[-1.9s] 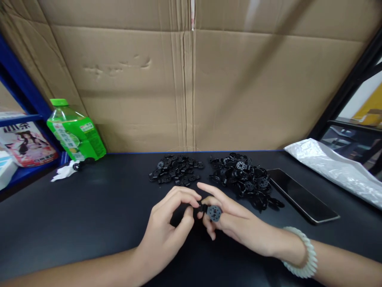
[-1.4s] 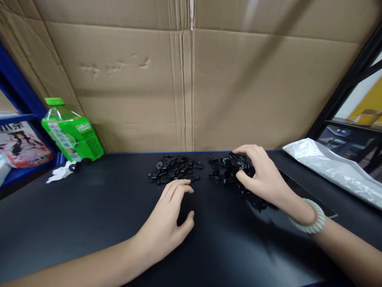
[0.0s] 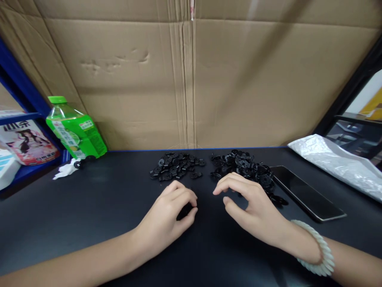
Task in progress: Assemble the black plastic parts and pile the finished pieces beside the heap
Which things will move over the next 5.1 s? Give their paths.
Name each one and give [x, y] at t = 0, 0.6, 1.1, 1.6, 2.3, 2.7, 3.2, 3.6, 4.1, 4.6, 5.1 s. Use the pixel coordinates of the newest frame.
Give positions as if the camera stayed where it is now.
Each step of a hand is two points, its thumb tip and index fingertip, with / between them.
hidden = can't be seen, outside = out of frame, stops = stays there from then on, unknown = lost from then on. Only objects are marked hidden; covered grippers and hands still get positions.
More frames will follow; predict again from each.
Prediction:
black plastic disc clip: [189, 209] [206, 220] [210, 229] [211, 231] [210, 224] [237, 169] hidden hidden hidden hidden hidden
black plastic disc clip: hidden [185, 193] [185, 193] [185, 193] hidden hidden [191, 197] [197, 201] [206, 206] [204, 206] [209, 221]
left hand: [193, 208]/[197, 211] [205, 227]/[208, 219] [211, 238]/[214, 223] [214, 239]/[218, 228] [193, 211]/[205, 212] [193, 206]/[198, 189] [189, 198]/[196, 188] [197, 218]/[210, 216] [205, 214]/[206, 203] [206, 216]/[207, 205] [213, 228]/[220, 216]
right hand: [228, 199]/[217, 198] [220, 220]/[204, 201] [214, 250]/[186, 220] [219, 256]/[184, 214] [205, 236]/[194, 215] [238, 179]/[234, 166] [221, 196]/[212, 188] [207, 216]/[199, 204] [204, 219]/[207, 204] [207, 218]/[207, 200] [207, 234]/[193, 215]

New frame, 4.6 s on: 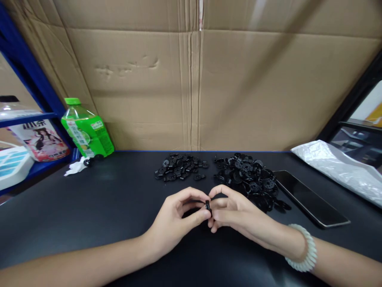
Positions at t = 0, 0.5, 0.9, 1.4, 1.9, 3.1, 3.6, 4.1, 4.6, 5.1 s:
black plastic disc clip: [208, 206] [214, 220] [212, 225] [230, 186] hidden hidden hidden hidden hidden hidden
black plastic disc clip: hidden hidden hidden hidden hidden [210, 207] [212, 209] [210, 211] [214, 221] [206, 208]
left hand: [210, 215]/[211, 204] [217, 227]/[224, 216] [208, 223]/[213, 222] [205, 209]/[209, 199] [207, 212]/[208, 188] [204, 209]/[213, 215] [208, 215]/[216, 201] [210, 218]/[219, 205] [214, 228]/[208, 224] [201, 201]/[194, 204]
right hand: [211, 217]/[212, 200] [212, 232]/[198, 214] [216, 239]/[196, 214] [236, 197]/[222, 182] [233, 191]/[220, 183] [211, 214]/[205, 205] [213, 207]/[211, 213] [214, 222]/[202, 202] [214, 235]/[197, 213] [218, 234]/[196, 203]

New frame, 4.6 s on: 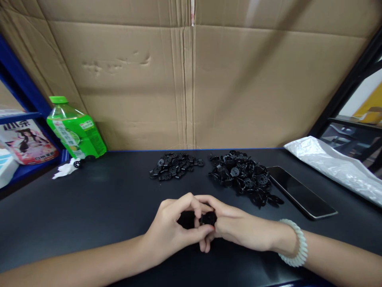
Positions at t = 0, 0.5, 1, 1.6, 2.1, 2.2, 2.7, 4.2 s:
black plastic disc clip: [208, 218] [200, 206] [202, 205] [233, 167] hidden hidden hidden hidden
left hand: [209, 225]/[202, 222] [195, 199]/[187, 203] [198, 201]/[194, 203] [200, 209]/[204, 203] [195, 206]/[195, 189] [195, 206]/[192, 187] [192, 208]/[195, 195] [210, 227]/[217, 216]
right hand: [208, 233]/[191, 212] [211, 231]/[190, 201] [200, 219]/[198, 199] [231, 173]/[227, 161] [226, 180]/[219, 173] [219, 194]/[211, 190] [215, 206]/[205, 206] [211, 229]/[184, 208]

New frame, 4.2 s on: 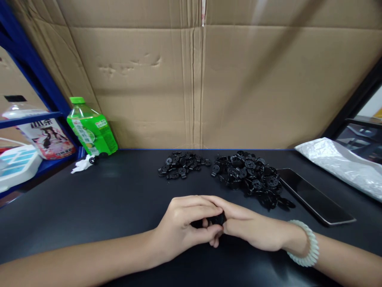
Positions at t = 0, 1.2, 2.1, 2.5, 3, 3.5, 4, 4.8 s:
black plastic disc clip: [218, 219] [232, 188] hidden hidden hidden hidden hidden hidden
black plastic disc clip: hidden hidden hidden hidden hidden [209, 202] [217, 220] [217, 221]
left hand: [220, 226]/[227, 215] [203, 207]/[218, 214] [203, 210]/[202, 186] [200, 202]/[205, 190] [204, 196]/[207, 190] [204, 207]/[212, 200] [218, 229]/[226, 216] [217, 226]/[201, 234]
right hand: [221, 228]/[194, 205] [238, 197]/[222, 183] [236, 199]/[219, 196] [231, 203]/[217, 203] [224, 221]/[209, 224] [214, 200]/[213, 199] [220, 231]/[202, 208] [228, 239]/[200, 209]

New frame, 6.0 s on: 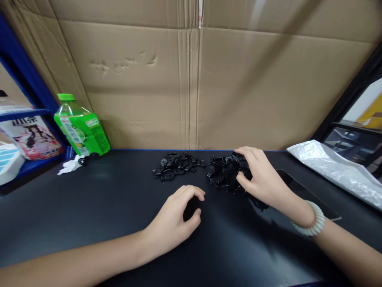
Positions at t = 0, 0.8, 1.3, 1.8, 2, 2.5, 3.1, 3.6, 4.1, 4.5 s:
black plastic disc clip: hidden [191, 219] [198, 234] [213, 227] [214, 229] [214, 230] [219, 194] hidden hidden hidden
left hand: [196, 208]/[203, 204] [201, 217]/[199, 214] [201, 249]/[210, 235] [215, 237]/[223, 220] [217, 239]/[226, 222] [213, 231]/[220, 226] [198, 203]/[202, 192] [202, 212]/[209, 195] [237, 180]/[219, 158] [225, 185]/[221, 163]
right hand: [240, 172]/[232, 154] [226, 202]/[212, 198] [225, 203]/[213, 202] [219, 241]/[193, 213] [220, 243]/[191, 216] [216, 241]/[191, 210] [227, 208]/[216, 188] [238, 180]/[229, 163] [247, 173]/[239, 166] [246, 173]/[239, 169]

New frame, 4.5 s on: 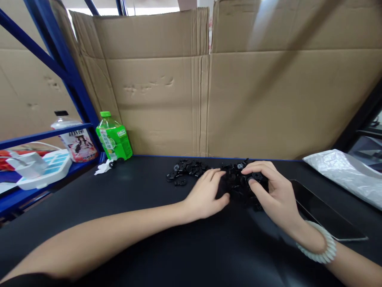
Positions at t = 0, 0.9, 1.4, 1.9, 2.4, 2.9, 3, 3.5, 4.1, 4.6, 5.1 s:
black plastic disc clip: hidden [221, 216] [220, 213] [222, 219] [230, 197] hidden hidden hidden hidden hidden hidden
large pile of black plastic pieces: [249, 183] [258, 185] stops
small heap of black plastic parts: [187, 171] [187, 171] [187, 171] [187, 171] [187, 171] [191, 171] [191, 172] [186, 172] [187, 179] [190, 192] [194, 189]
left hand: [233, 191]/[229, 170] [221, 221]/[229, 211] [221, 220]/[227, 213] [221, 226]/[220, 222] [212, 198]/[211, 197] [204, 180]/[205, 173] [207, 177]/[209, 169] [204, 193]/[205, 192] [195, 164]/[197, 158] [201, 179]/[208, 175] [202, 244]/[212, 239]
right hand: [252, 180]/[245, 176] [230, 203]/[224, 195] [224, 222]/[213, 206] [226, 234]/[208, 210] [235, 206]/[223, 188] [248, 182]/[238, 168] [247, 183]/[236, 171] [246, 186]/[237, 181] [243, 190]/[233, 187] [242, 191]/[232, 189] [241, 197]/[230, 196]

